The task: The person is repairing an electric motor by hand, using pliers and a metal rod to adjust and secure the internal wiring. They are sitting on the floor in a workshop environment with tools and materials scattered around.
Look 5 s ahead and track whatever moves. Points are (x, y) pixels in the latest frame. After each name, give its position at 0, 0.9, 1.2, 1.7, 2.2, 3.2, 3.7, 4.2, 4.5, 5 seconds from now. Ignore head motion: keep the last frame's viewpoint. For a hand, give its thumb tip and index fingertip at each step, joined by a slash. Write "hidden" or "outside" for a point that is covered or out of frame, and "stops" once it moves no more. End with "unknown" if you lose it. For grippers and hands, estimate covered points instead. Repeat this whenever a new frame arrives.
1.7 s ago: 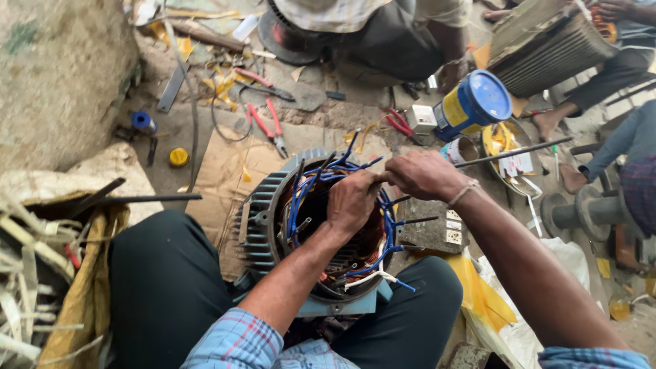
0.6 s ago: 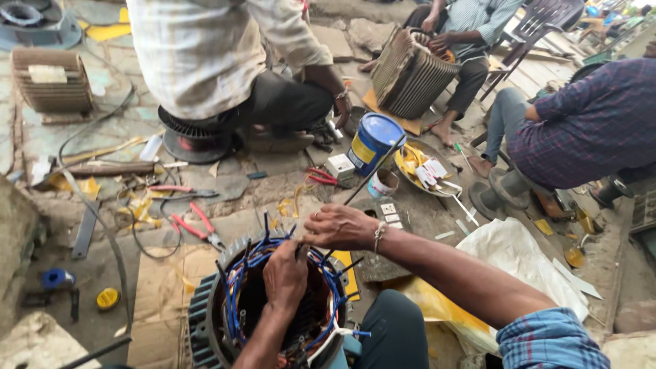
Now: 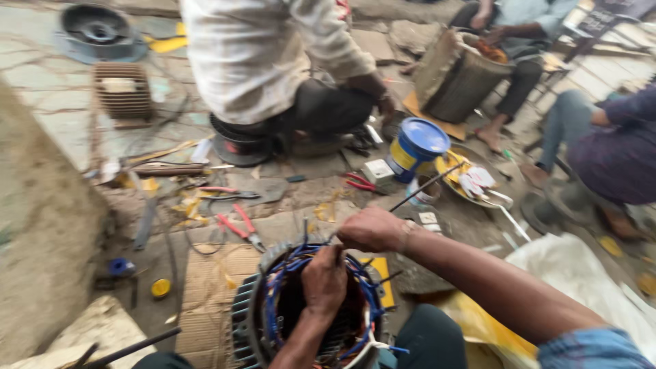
long black insulating sleeve: (400, 204) (390, 189) (372, 201) (387, 181) (397, 184) (386, 190) (391, 184) (367, 201) (370, 206) (371, 200)
right hand: (347, 247)/(351, 240) (354, 233)/(353, 230) (347, 244)/(338, 229) (346, 236)/(357, 238) (352, 238)/(352, 238) (350, 247)/(351, 243) (352, 252)/(351, 243) (344, 249)/(348, 243) (351, 246)/(344, 243) (340, 248)/(338, 242)

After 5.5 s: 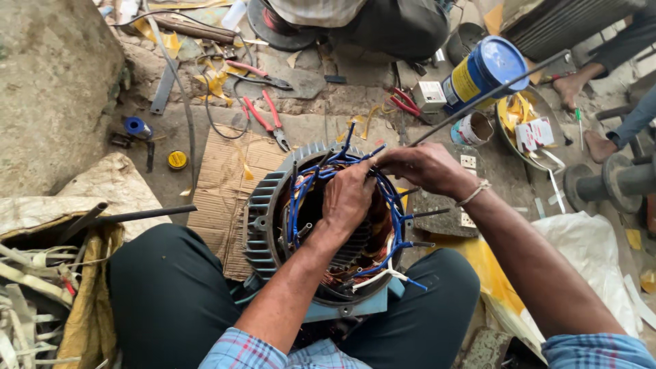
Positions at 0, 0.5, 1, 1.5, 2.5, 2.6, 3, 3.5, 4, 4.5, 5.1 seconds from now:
long black insulating sleeve: (469, 109) (423, 102) (420, 98) (410, 103) (383, 115) (373, 121) (366, 121) (336, 120) (314, 145) (301, 140) (289, 125)
metal scissors: hidden hidden hidden hidden hidden hidden (445, 340) (488, 300) (385, 249) (379, 224) (378, 211)
left hand: (374, 179)/(375, 157) (373, 176)/(373, 157) (374, 185)/(368, 164) (380, 182)/(374, 179) (395, 189)/(384, 184) (392, 189)/(383, 183) (389, 187)/(384, 180) (378, 184)/(374, 175) (360, 174)/(355, 167) (362, 178)/(358, 171) (349, 167)/(347, 162)
right hand: (388, 173)/(380, 162) (374, 172)/(374, 167) (494, 260)/(486, 269) (459, 347)/(460, 349) (417, 331)/(427, 326) (420, 330)/(425, 327) (444, 327)/(438, 329) (484, 316)/(473, 300) (373, 292)/(361, 251) (368, 258)/(356, 231) (367, 236)/(358, 206)

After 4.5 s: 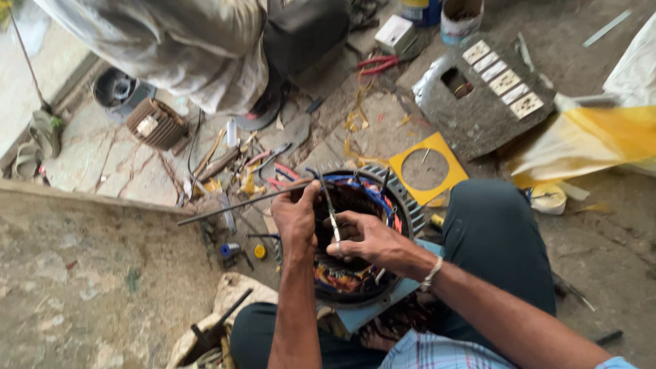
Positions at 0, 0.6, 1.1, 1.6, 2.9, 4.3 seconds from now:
long black insulating sleeve: (246, 203) (245, 195) (268, 197) (294, 199) (310, 95) (302, 157)
left hand: (316, 184)/(314, 180) (313, 179)/(312, 176) (312, 185)/(308, 185) (311, 193)/(309, 191) (303, 165)/(308, 157) (302, 165)/(306, 156)
right hand: (331, 251)/(324, 232) (326, 232)/(315, 212) (405, 223)/(410, 179) (539, 274)/(544, 270) (290, 148)/(292, 142) (283, 176)/(275, 172)

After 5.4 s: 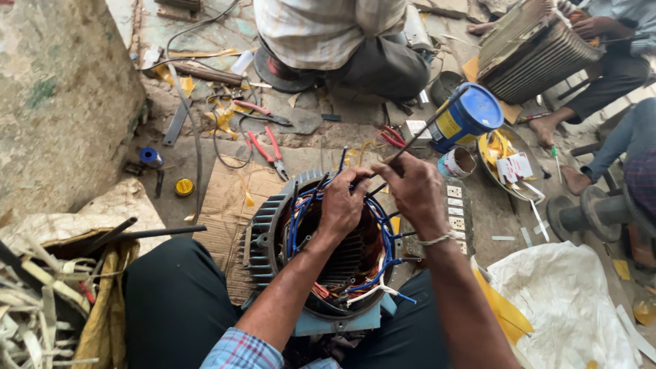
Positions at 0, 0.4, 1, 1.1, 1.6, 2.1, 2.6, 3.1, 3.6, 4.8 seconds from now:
long black insulating sleeve: (415, 137) (403, 137) (382, 139) (380, 145) (383, 137) (383, 133) (404, 134) (392, 129) (395, 137) (386, 148)
left hand: (368, 181)/(369, 172) (367, 182)/(370, 172) (361, 182)/(360, 175) (363, 182)/(363, 176) (364, 181)/(362, 177) (359, 181)/(359, 179) (363, 181)/(359, 181) (365, 180)/(360, 172) (363, 177)/(362, 175) (359, 182)/(359, 179)
right hand: (377, 166)/(387, 169) (375, 170)/(379, 164) (367, 170)/(378, 168) (368, 173)/(377, 172) (370, 179)/(384, 184) (370, 179)/(372, 174) (370, 178)/(373, 179) (365, 171)/(377, 172) (364, 171)/(374, 172) (362, 172)/(377, 177)

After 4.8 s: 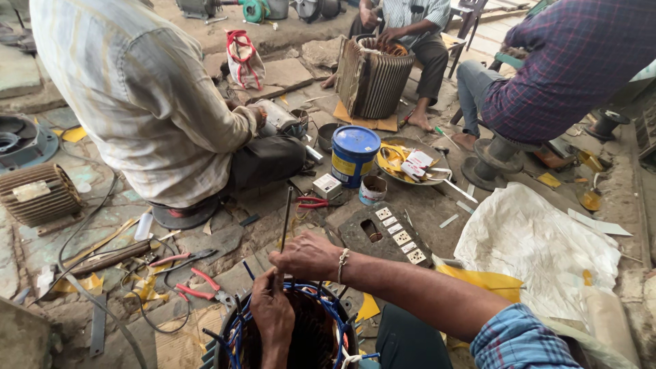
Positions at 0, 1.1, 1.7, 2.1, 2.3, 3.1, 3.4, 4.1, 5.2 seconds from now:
long black insulating sleeve: (284, 234) (288, 215) (289, 216) (287, 233) (286, 240) (268, 274) (243, 261) (245, 259) (228, 279)
metal scissors: hidden hidden hidden hidden hidden outside outside outside (499, 295)
left hand: (281, 274)/(281, 271) (276, 273)/(264, 257) (277, 272)/(269, 261) (283, 277)/(274, 266) (286, 275)/(280, 271) (278, 278)/(265, 279) (272, 275)/(265, 271) (290, 273)/(284, 271) (277, 279)/(272, 278)
right hand: (276, 266)/(290, 261) (278, 262)/(277, 257) (278, 268)/(278, 264) (322, 240)/(311, 229) (416, 254)/(413, 256) outside outside outside (460, 313)/(451, 293)

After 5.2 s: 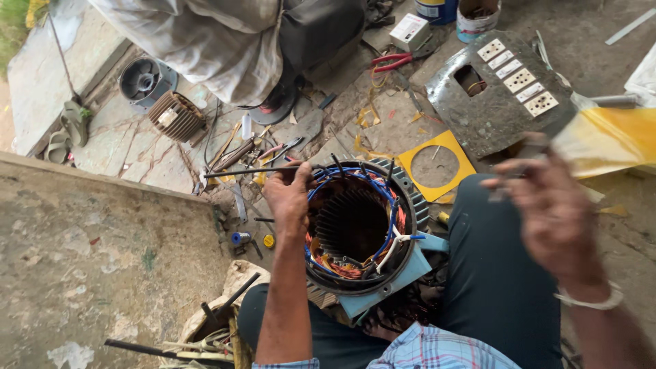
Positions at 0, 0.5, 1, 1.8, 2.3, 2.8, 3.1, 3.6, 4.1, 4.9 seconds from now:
long black insulating sleeve: (256, 171) (257, 171) (256, 173) (235, 173) (223, 153) (244, 112) (249, 113) (244, 127) (257, 134) (247, 134)
metal scissors: (518, 169) (330, 209) (308, 197) (316, 197) (542, 130) (600, 237) (604, 296) (597, 310) (594, 311) (570, 309)
left hand: (306, 163)/(304, 162) (305, 160)/(303, 160) (303, 163)/(302, 161) (293, 159)/(290, 158) (276, 152)/(275, 149) (284, 147)/(280, 142) (284, 151)/(280, 146) (283, 155)/(282, 144) (288, 153)/(278, 154) (275, 144)/(277, 141)
right hand: (518, 184)/(514, 156) (336, 250)/(331, 222) (310, 224)/(308, 206) (319, 226)/(311, 198) (504, 181)/(520, 141) (568, 244)/(598, 237) (563, 302)/(614, 294) (562, 319)/(630, 310) (567, 309)/(616, 303) (572, 220)/(578, 219)

